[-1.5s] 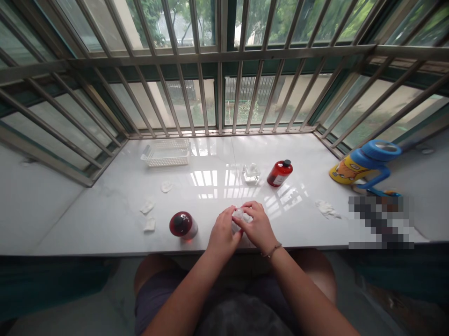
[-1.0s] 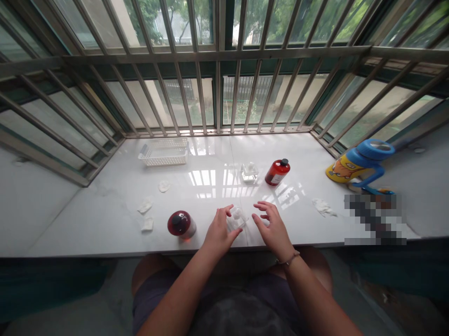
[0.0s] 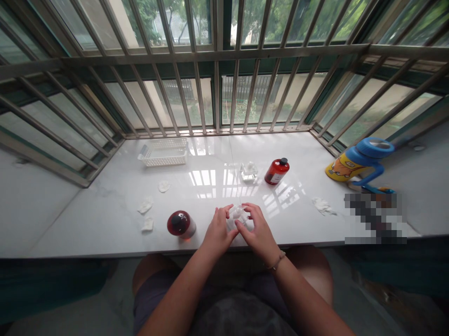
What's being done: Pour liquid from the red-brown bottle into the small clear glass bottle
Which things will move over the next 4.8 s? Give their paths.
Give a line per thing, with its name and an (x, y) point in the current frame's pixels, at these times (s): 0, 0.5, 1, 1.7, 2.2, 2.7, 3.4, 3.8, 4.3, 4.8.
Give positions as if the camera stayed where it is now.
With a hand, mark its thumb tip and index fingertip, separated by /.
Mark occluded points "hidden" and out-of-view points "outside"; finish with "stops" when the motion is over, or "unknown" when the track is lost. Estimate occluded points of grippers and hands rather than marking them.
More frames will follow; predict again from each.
red-brown bottle: (181, 225) (181, 225) (181, 225) (181, 225) (181, 225) (181, 226) (225, 267) (222, 267) (218, 265) (219, 265)
black bottle cap: (177, 222) (177, 222) (177, 222) (177, 222) (177, 222) (179, 223) (232, 255) (226, 257) stops
crumpled white tissue: (246, 220) (249, 207) (246, 211) (294, 208) (315, 206) (313, 202) stops
left hand: (237, 229)/(233, 211) (239, 229)/(232, 209) (239, 229)/(232, 208) (235, 241)/(232, 220) (196, 253)/(198, 250) (193, 227)/(176, 216) (220, 270)/(225, 249) (219, 273)/(223, 254) (218, 274)/(218, 249) (220, 271)/(220, 248)
right hand: (238, 221)/(240, 210) (244, 211)/(246, 204) (243, 215)/(244, 209) (312, 208)/(309, 199) (318, 206)/(315, 201) (267, 216)/(266, 218) (225, 254)/(238, 263) (225, 257)/(236, 266) (227, 278)/(221, 253) (230, 270)/(226, 261)

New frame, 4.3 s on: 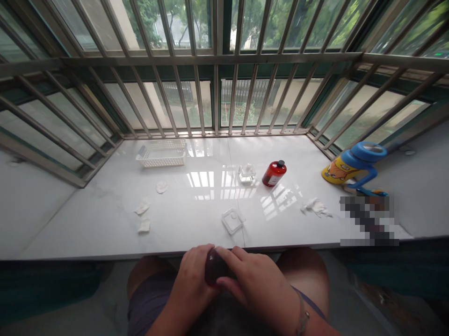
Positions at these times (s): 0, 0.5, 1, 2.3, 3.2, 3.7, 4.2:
red-brown bottle: (215, 267) (216, 267) (217, 259) (211, 244) (242, 262) (244, 251) (246, 262)
black bottle cap: (223, 257) (222, 255) (222, 254) (280, 211) stops
left hand: (215, 276)/(215, 251) (217, 273)/(217, 250) (218, 263)/(216, 244) (222, 254)/(210, 226) (260, 300)/(247, 237) (264, 282)/(245, 231) (253, 309)/(251, 233)
right hand: (224, 279)/(218, 255) (227, 271)/(223, 262) (223, 266)/(223, 253) (269, 220)/(272, 221) (253, 241)/(231, 242) (261, 239)/(236, 239) unknown

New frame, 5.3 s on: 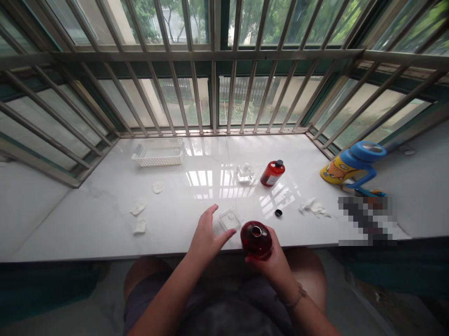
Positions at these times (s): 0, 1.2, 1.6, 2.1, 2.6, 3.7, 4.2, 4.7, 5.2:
small clear square glass bottle: (229, 222) (214, 237) (216, 239) (216, 240) stops
left hand: (231, 229)/(218, 207) (218, 245)/(213, 222) (221, 248)/(215, 224) (222, 250)/(215, 224) (222, 253)/(217, 226) (223, 256)/(218, 227) stops
right hand: (245, 260)/(256, 228) (251, 246)/(256, 220) (255, 244)/(255, 220) (259, 241)/(255, 219) (260, 242)/(254, 219) (266, 242)/(254, 219) stops

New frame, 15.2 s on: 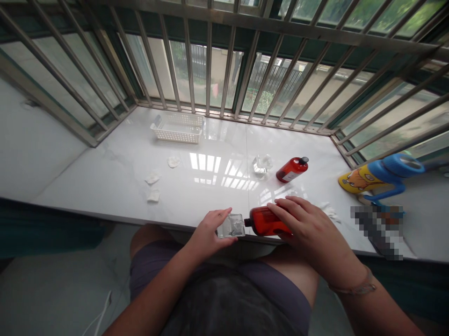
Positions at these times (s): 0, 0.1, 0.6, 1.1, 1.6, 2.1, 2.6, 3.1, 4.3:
small clear square glass bottle: (231, 226) (230, 226) (230, 227) (231, 227) (229, 227) (227, 203) (220, 195) (223, 199) (223, 199)
red-brown bottle: (270, 221) (270, 221) (270, 221) (269, 222) (265, 227) (272, 223) (263, 211) (262, 206) (264, 204)
black bottle cap: hidden hidden hidden hidden (289, 208) (289, 208) (289, 208) hidden (283, 202)
left hand: (234, 239)/(233, 208) (233, 239)/(233, 209) (233, 239)/(233, 208) (233, 240)/(232, 209) (231, 238)/(229, 213) (229, 211)/(223, 192) (222, 201)/(217, 184) (219, 205)/(213, 182) (256, 226)/(278, 208)
right hand: (283, 225)/(268, 206) (283, 225)/(268, 207) (284, 224)/(268, 206) (281, 225)/(267, 207) (267, 236)/(267, 215) (264, 231)/(277, 213) (255, 218)/(267, 201) (271, 217)/(281, 200) (281, 205)/(287, 200)

